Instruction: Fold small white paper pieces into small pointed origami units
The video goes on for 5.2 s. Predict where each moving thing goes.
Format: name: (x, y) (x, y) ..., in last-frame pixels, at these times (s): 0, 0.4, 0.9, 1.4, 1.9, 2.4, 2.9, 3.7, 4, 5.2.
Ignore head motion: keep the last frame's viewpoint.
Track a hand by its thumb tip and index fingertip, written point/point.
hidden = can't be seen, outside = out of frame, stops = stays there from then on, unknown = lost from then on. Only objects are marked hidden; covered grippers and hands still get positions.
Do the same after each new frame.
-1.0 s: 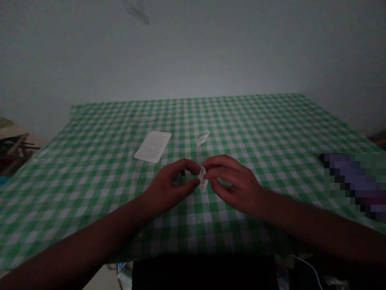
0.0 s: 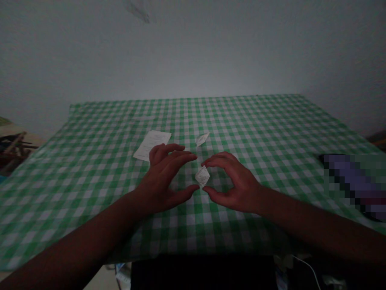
left hand: (193, 185)/(197, 159) (198, 184)/(198, 161) (198, 182)/(198, 175) (198, 180)/(198, 175) (201, 181)/(201, 181) (201, 184)/(202, 181) (200, 180)/(198, 178) (199, 176)/(200, 172) (201, 178)/(202, 176) (195, 175)/(194, 179)
right hand: (207, 189)/(205, 167) (207, 182)/(204, 171) (206, 182)/(201, 177) (204, 182)/(202, 178) (205, 181)/(203, 181) (205, 181)/(206, 182) (203, 179)/(201, 181) (202, 178)/(201, 178) (203, 177)/(203, 181) (202, 177)/(202, 178)

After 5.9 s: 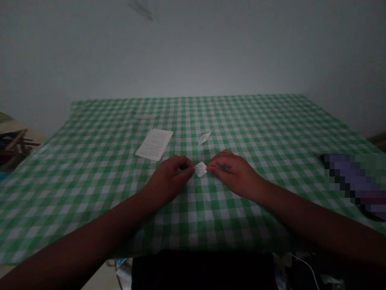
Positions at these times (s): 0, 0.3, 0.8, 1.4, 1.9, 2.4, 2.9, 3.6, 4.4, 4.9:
small folded white paper piece: (201, 169) (198, 175) (196, 175) (194, 176) (196, 175) (196, 175) (197, 174) (196, 175) (198, 173) (200, 174)
left hand: (194, 167)/(193, 174) (193, 173)/(192, 178) (191, 173)/(190, 170) (186, 172)/(191, 173) (182, 177)/(190, 176) (193, 179)/(190, 176) (193, 180)/(191, 177) (192, 180)/(192, 175) (196, 178)/(198, 179) (195, 176)/(200, 176)
right hand: (207, 168)/(208, 173) (206, 175)/(203, 177) (207, 183)/(196, 178) (205, 187)/(193, 174) (210, 184)/(195, 178) (216, 184)/(198, 178) (216, 184)/(198, 180) (216, 175)/(201, 173) (201, 175)/(202, 174) (205, 173)/(205, 174)

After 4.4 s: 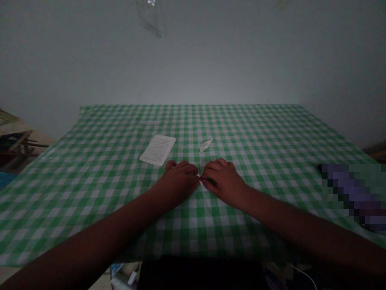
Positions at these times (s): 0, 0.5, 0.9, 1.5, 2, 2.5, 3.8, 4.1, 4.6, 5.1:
right hand: (202, 181)/(203, 180) (206, 179)/(206, 180) (205, 178)/(207, 177) (205, 184)/(204, 184) (205, 178)/(207, 181) (210, 173)/(207, 174) (206, 183)/(205, 184) (208, 187)/(208, 190) stops

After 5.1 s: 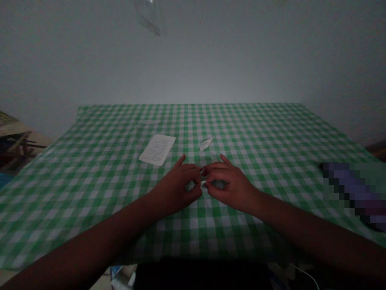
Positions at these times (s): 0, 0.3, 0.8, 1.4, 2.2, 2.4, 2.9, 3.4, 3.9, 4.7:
small folded white paper piece: (204, 184) (204, 185) (205, 190) (205, 193) (206, 190) (205, 186) (197, 166) (203, 175) (203, 183) (203, 184)
left hand: (198, 187)/(199, 189) (199, 188)/(199, 191) (201, 193)/(200, 197) (203, 191)/(201, 196) (203, 186)/(202, 192) (201, 182)/(201, 187) (191, 162)/(191, 166) (195, 173)/(198, 173) (197, 192)/(205, 176) (197, 179)/(199, 179)
right hand: (207, 186)/(208, 188) (207, 187)/(208, 190) (207, 194)/(212, 196) (207, 192)/(210, 195) (207, 187)/(212, 190) (209, 183)/(212, 186) (213, 171)/(216, 175) (209, 180)/(206, 176) (213, 175)/(209, 174) (209, 194)/(202, 181)

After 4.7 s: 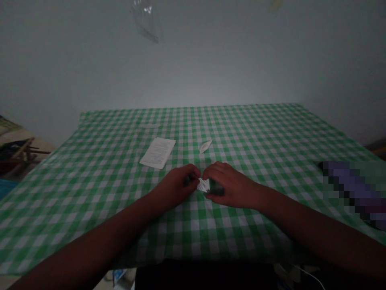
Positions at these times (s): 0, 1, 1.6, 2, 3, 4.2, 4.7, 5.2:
small folded white paper piece: (204, 185) (203, 182) (205, 178) (205, 176) (206, 172) (207, 178) (203, 178) (197, 180)
left hand: (198, 181)/(200, 181) (205, 186)/(204, 186) (205, 176)/(202, 182) (203, 174)/(201, 177) (195, 175)/(203, 173) (202, 181)/(200, 180) (198, 180)/(196, 181) (195, 181)/(198, 179)
right hand: (209, 196)/(203, 183) (206, 184)/(204, 184) (207, 177)/(207, 179) (208, 174)/(209, 173) (212, 169)/(216, 171) (206, 180)/(212, 176) (207, 176)/(206, 175) (211, 191)/(197, 182)

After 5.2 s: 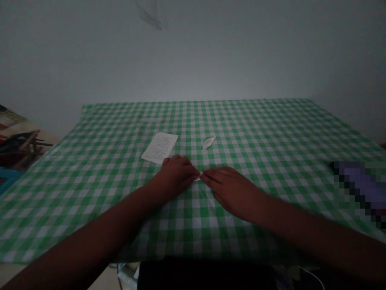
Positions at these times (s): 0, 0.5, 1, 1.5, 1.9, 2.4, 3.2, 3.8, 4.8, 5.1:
left hand: (197, 177)/(200, 176) (197, 179)/(199, 179) (198, 179)/(198, 179) (197, 180)/(198, 178) (202, 178)/(198, 178) (191, 178)/(198, 176) (189, 176)/(199, 176) (197, 179)/(198, 177) (187, 180)/(200, 178) (196, 183)/(199, 185)
right hand: (214, 189)/(199, 179) (212, 188)/(199, 180) (215, 186)/(201, 178) (227, 181)/(211, 176) (223, 182)/(206, 176) (225, 184)/(206, 177) (225, 182)/(205, 177) (225, 173)/(211, 168) (223, 174)/(212, 172) (218, 176)/(210, 172)

